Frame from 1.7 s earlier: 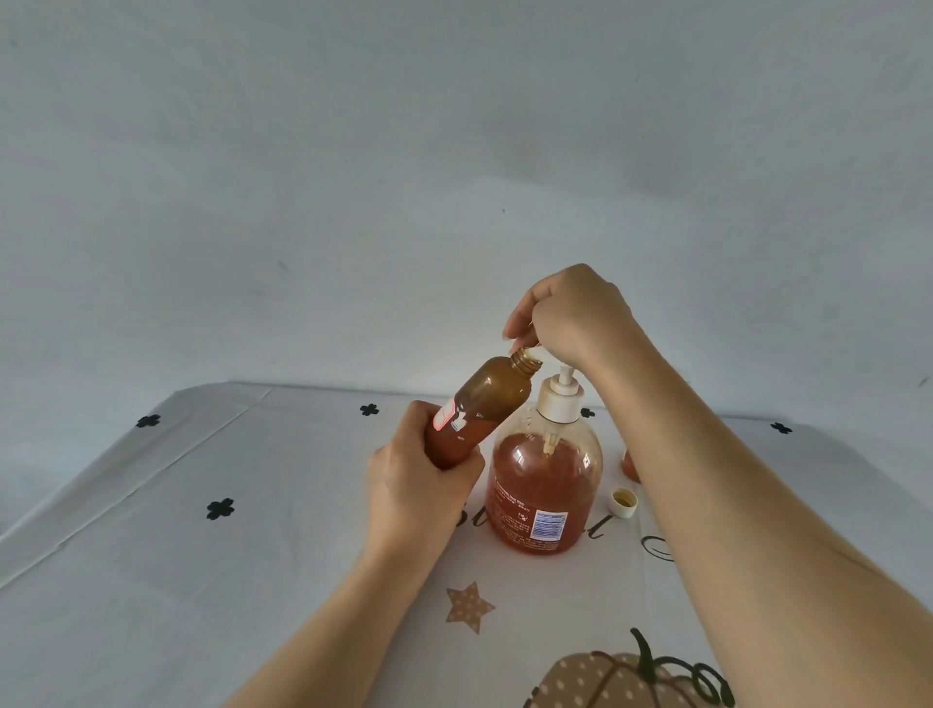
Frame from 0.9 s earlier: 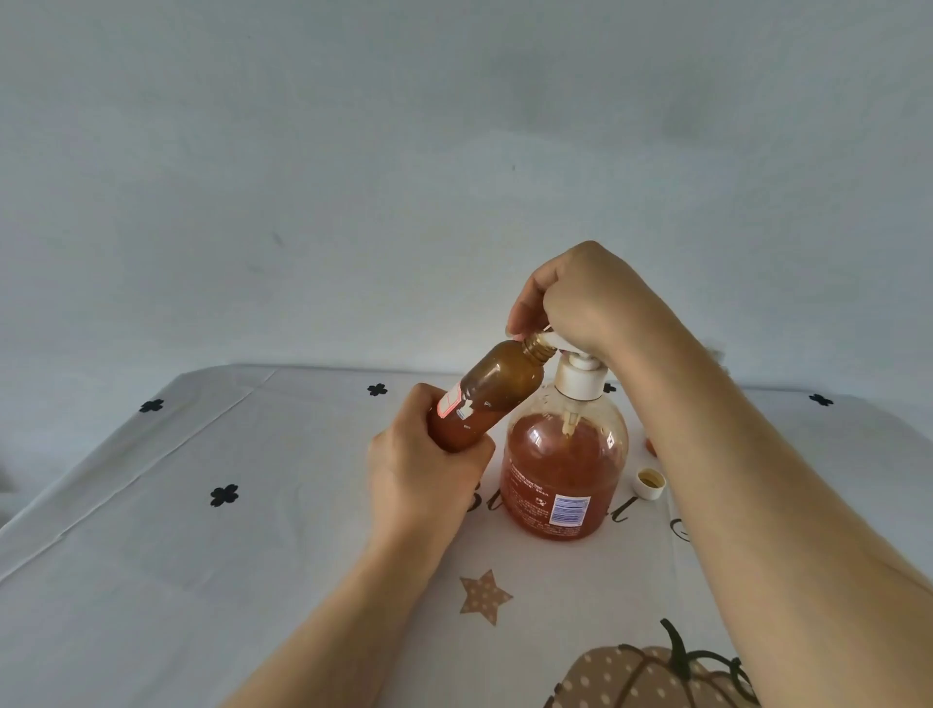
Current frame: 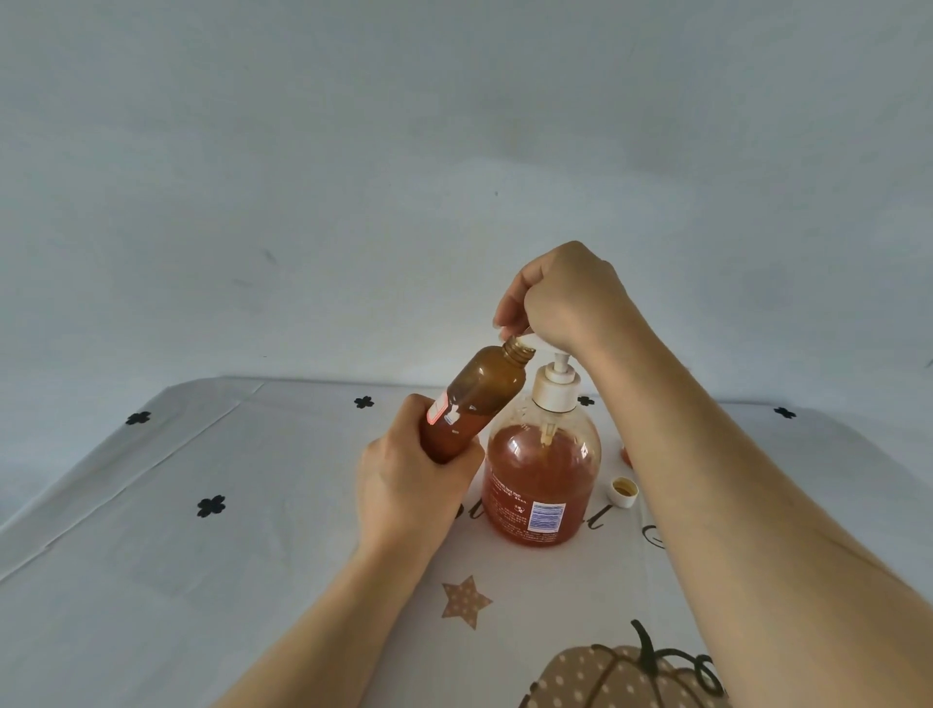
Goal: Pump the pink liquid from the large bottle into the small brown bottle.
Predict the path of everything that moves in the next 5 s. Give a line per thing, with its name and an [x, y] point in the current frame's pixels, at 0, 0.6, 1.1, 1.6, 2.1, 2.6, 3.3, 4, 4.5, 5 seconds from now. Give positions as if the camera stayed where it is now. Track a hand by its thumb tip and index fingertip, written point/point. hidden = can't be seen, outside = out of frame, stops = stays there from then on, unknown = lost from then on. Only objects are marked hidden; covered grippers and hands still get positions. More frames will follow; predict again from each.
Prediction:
right hand: [542, 306]/[499, 322] [538, 330]/[499, 329] [553, 304]/[501, 322] [544, 306]/[500, 318] [534, 328]/[499, 327] [550, 301]/[506, 310] [536, 310]/[495, 318] [544, 314]/[497, 323] [544, 305]/[497, 316] [534, 310]/[494, 322]

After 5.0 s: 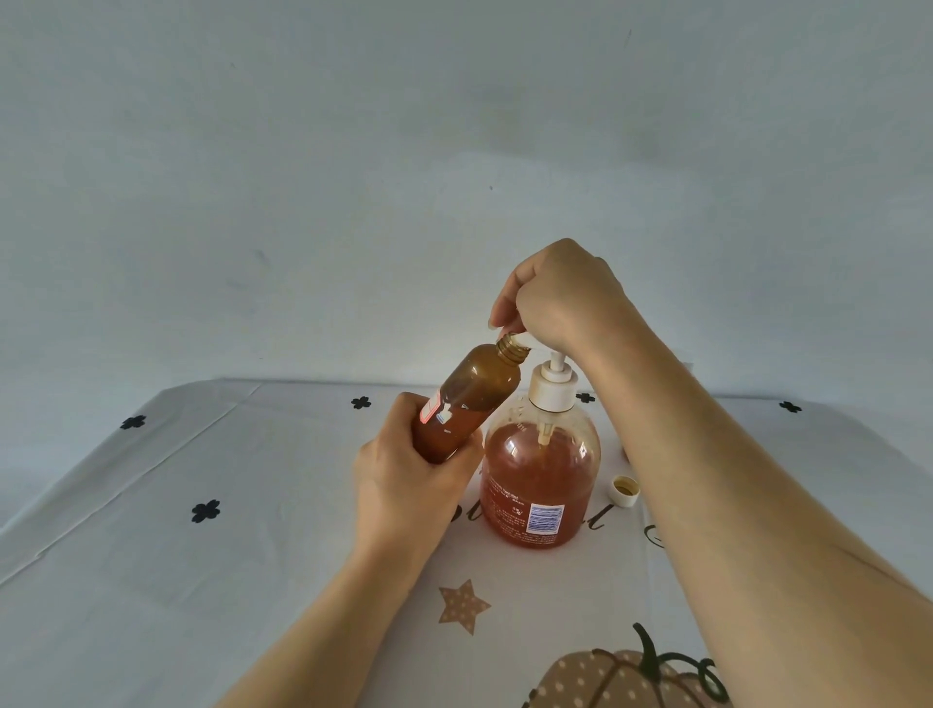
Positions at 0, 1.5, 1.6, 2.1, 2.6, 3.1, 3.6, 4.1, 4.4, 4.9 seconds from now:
left hand: [475, 428]/[450, 425] [467, 433]/[445, 428] [464, 433]/[442, 428] [459, 436]/[436, 424] [463, 432]/[441, 413] [444, 444]/[427, 410] [447, 441]/[430, 407] [445, 440]/[430, 407] [441, 443]/[432, 409] [450, 440]/[433, 407]
right hand: [530, 307]/[489, 320] [526, 316]/[500, 314] [526, 318]/[498, 314] [536, 316]/[497, 320] [534, 310]/[508, 311] [521, 326]/[495, 327] [538, 299]/[496, 313] [526, 313]/[488, 318] [528, 321]/[489, 327] [549, 301]/[501, 316]

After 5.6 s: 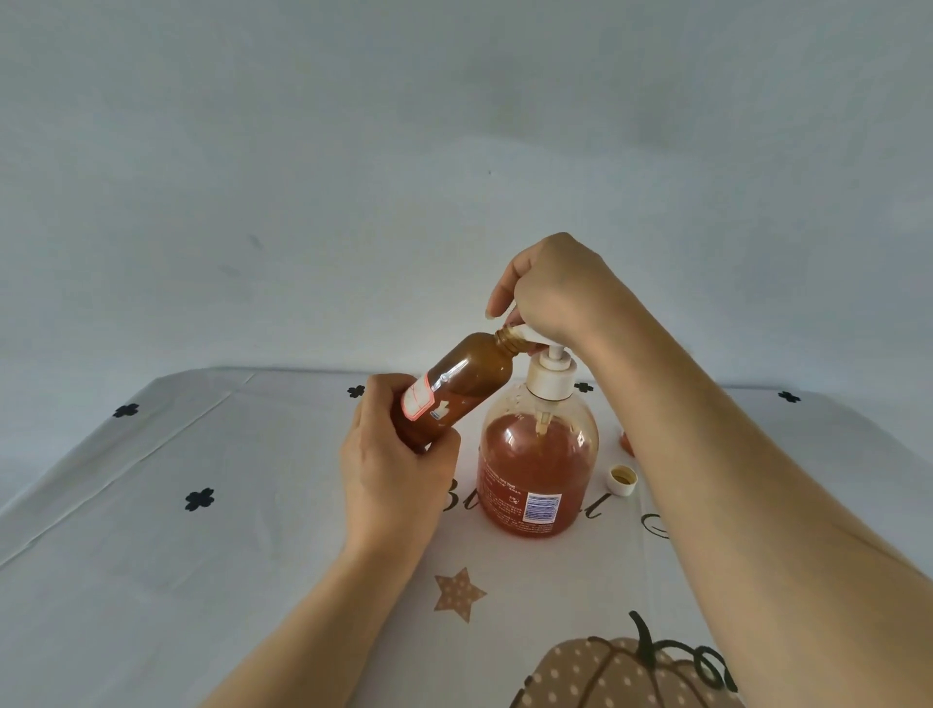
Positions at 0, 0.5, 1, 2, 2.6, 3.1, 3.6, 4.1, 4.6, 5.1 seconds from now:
left hand: [437, 433]/[425, 399] [443, 433]/[431, 397] [446, 430]/[431, 396] [441, 436]/[433, 400] [442, 436]/[431, 397] [452, 430]/[427, 384] [462, 425]/[427, 385] [452, 439]/[424, 398] [467, 429]/[436, 400] [467, 425]/[455, 393]
right hand: [532, 305]/[488, 311] [538, 289]/[508, 287] [527, 290]/[502, 291] [527, 293]/[504, 295] [535, 304]/[492, 311] [539, 288]/[499, 298] [528, 298]/[501, 300] [521, 320]/[494, 320] [528, 293]/[494, 298] [526, 302]/[500, 300]

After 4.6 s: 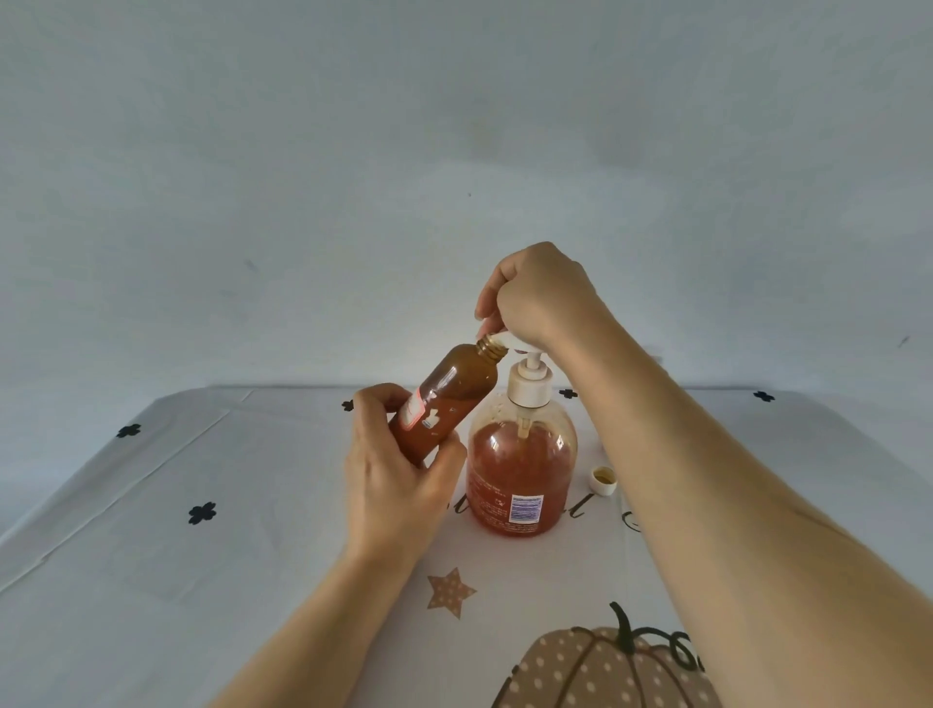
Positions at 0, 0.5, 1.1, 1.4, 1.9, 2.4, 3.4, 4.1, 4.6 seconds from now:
left hand: [454, 436]/[424, 409] [454, 432]/[441, 403] [445, 447]/[447, 406] [452, 441]/[448, 396] [453, 440]/[448, 396] [445, 452]/[449, 404] [452, 443]/[445, 384] stops
right hand: [509, 306]/[477, 312] [507, 315]/[483, 314] [506, 329]/[478, 331] [524, 306]/[482, 316] [511, 313]/[472, 321] [513, 331]/[480, 334] [511, 323]/[471, 330] [519, 304]/[476, 318] [514, 314]/[472, 326]

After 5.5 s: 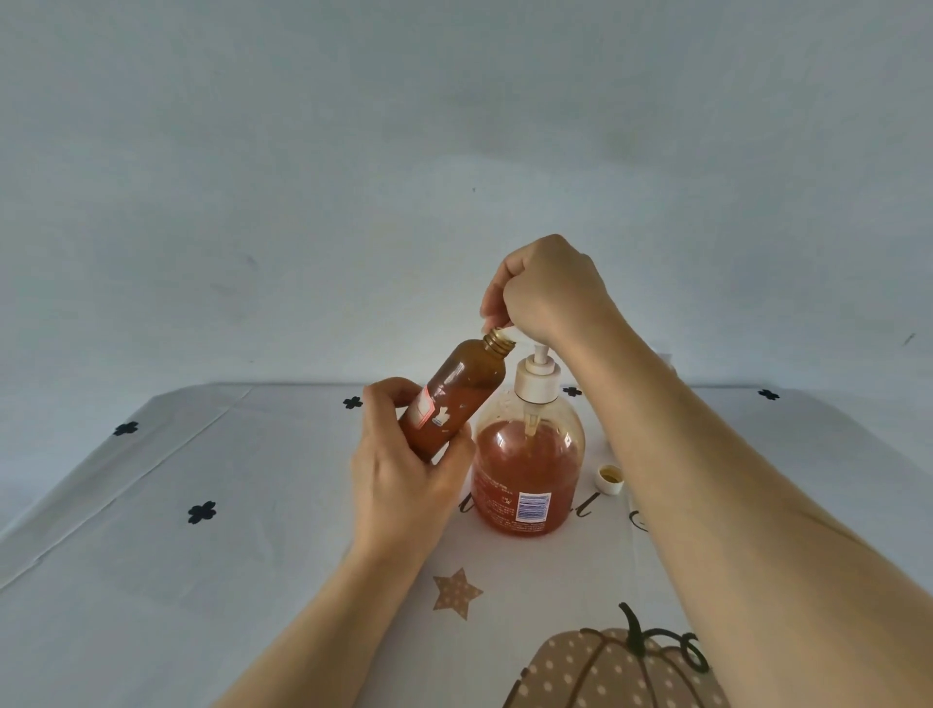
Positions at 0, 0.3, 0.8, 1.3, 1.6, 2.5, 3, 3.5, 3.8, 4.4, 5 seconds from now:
left hand: [466, 429]/[432, 401] [468, 426]/[433, 395] [450, 444]/[450, 410] [475, 431]/[460, 393] [471, 432]/[459, 391] [477, 429]/[462, 375] [474, 432]/[459, 381] [463, 451]/[465, 412] [477, 437]/[457, 375] [479, 422]/[455, 405] [481, 416]/[456, 402]
right hand: [521, 303]/[481, 313] [519, 313]/[478, 318] [514, 332]/[481, 338] [522, 291]/[488, 279] [518, 295]/[481, 290] [528, 298]/[480, 306] [518, 312]/[474, 321] [507, 335]/[479, 336] [519, 310]/[473, 318] stops

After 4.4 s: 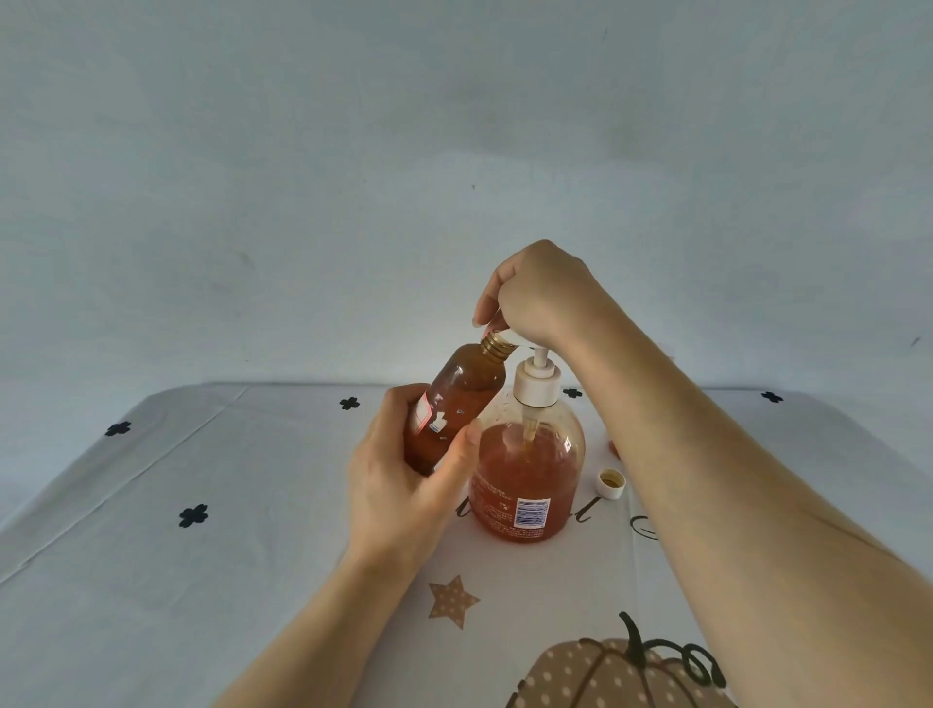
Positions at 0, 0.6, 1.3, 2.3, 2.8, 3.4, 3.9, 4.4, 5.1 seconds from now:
left hand: [476, 425]/[452, 408] [478, 419]/[453, 405] [479, 417]/[454, 406] [477, 414]/[445, 403] [478, 421]/[451, 416] [481, 416]/[455, 411] [478, 416]/[430, 392] [487, 416]/[447, 401] [481, 416]/[447, 402]
right hand: [516, 313]/[472, 322] [524, 311]/[475, 324] [502, 312]/[479, 313] [515, 307]/[487, 302] [515, 330]/[477, 333] [519, 301]/[481, 314] [516, 309]/[471, 322] [518, 310]/[476, 319] [514, 313]/[472, 326]

